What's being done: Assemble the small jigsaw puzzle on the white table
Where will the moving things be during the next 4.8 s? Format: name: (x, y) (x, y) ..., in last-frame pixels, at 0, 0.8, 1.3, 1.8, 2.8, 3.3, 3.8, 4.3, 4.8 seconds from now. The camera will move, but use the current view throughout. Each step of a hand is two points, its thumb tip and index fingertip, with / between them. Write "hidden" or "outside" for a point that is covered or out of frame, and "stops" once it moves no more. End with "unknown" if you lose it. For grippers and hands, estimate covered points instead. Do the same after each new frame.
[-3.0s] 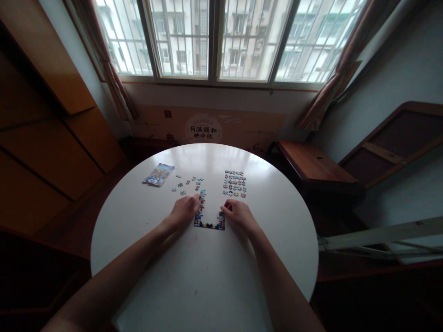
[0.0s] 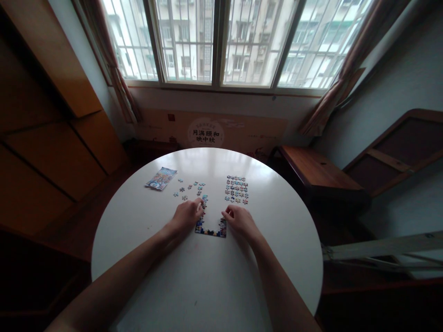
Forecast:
left hand: (201, 208)/(203, 203) (203, 205)/(200, 208) (204, 206)/(200, 211) (204, 206)/(200, 210) (205, 205)/(201, 210) (206, 207)/(202, 211) (207, 206)/(203, 211) (207, 207)/(203, 211) (195, 197)/(192, 187)

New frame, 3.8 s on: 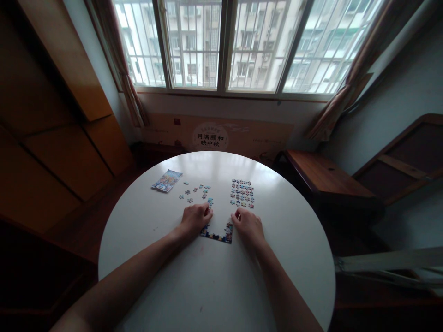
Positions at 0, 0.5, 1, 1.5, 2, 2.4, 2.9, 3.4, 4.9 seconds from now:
small jigsaw piece: (195, 190) (195, 190) (196, 192) (196, 195) (197, 197) (198, 200) (201, 206) (202, 206) (228, 221)
left hand: (212, 210)/(208, 214) (212, 211)/(208, 214) (201, 201)/(198, 190) (201, 200)/(200, 196) (199, 201)/(200, 200) (200, 203)/(200, 204) (200, 207)/(199, 205) (200, 207)/(200, 206) (224, 242)/(230, 232)

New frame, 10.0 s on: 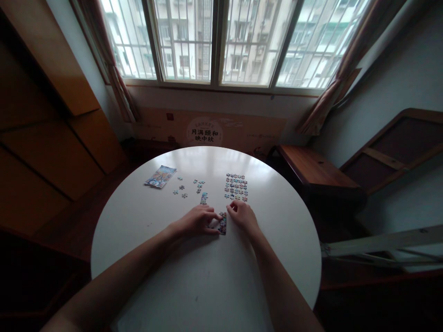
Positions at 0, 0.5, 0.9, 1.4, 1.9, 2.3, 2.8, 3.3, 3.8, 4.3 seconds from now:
left hand: (220, 233)/(223, 222) (220, 234)/(222, 222) (220, 234)/(222, 222) (219, 234)/(223, 221) (197, 192)/(198, 188) (182, 190)/(182, 187) stops

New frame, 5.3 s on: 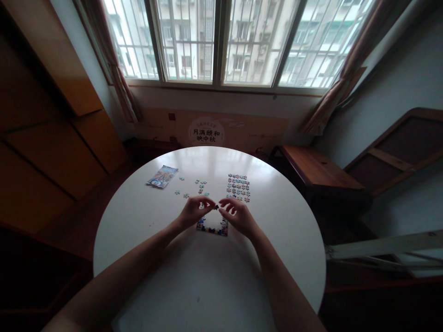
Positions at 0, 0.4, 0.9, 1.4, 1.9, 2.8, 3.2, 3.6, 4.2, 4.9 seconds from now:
small jigsaw piece: (216, 207) (218, 209) (225, 210) (225, 211) (225, 211) (225, 211) (225, 211) (226, 212) stops
left hand: (215, 206)/(215, 206) (217, 209)/(216, 210) (219, 223)/(224, 220) (219, 224)/(225, 221) (220, 224)/(225, 221) (220, 223)/(225, 221) (220, 223)/(224, 221) (216, 218)/(224, 215) (206, 205)/(211, 199) (207, 207)/(212, 202)
right hand: (222, 209)/(219, 205) (222, 210)/(221, 210) (227, 209)/(226, 210) (228, 209)/(225, 209) (227, 209)/(226, 210) stops

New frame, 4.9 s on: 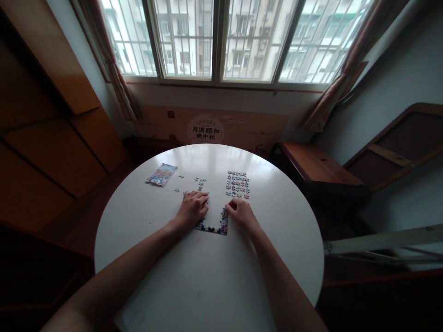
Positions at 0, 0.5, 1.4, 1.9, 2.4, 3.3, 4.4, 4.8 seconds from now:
left hand: (206, 204)/(211, 199) (207, 205)/(211, 200) (204, 204)/(208, 197) (206, 203)/(208, 198) (206, 203)/(208, 197) (199, 195)/(199, 194) stops

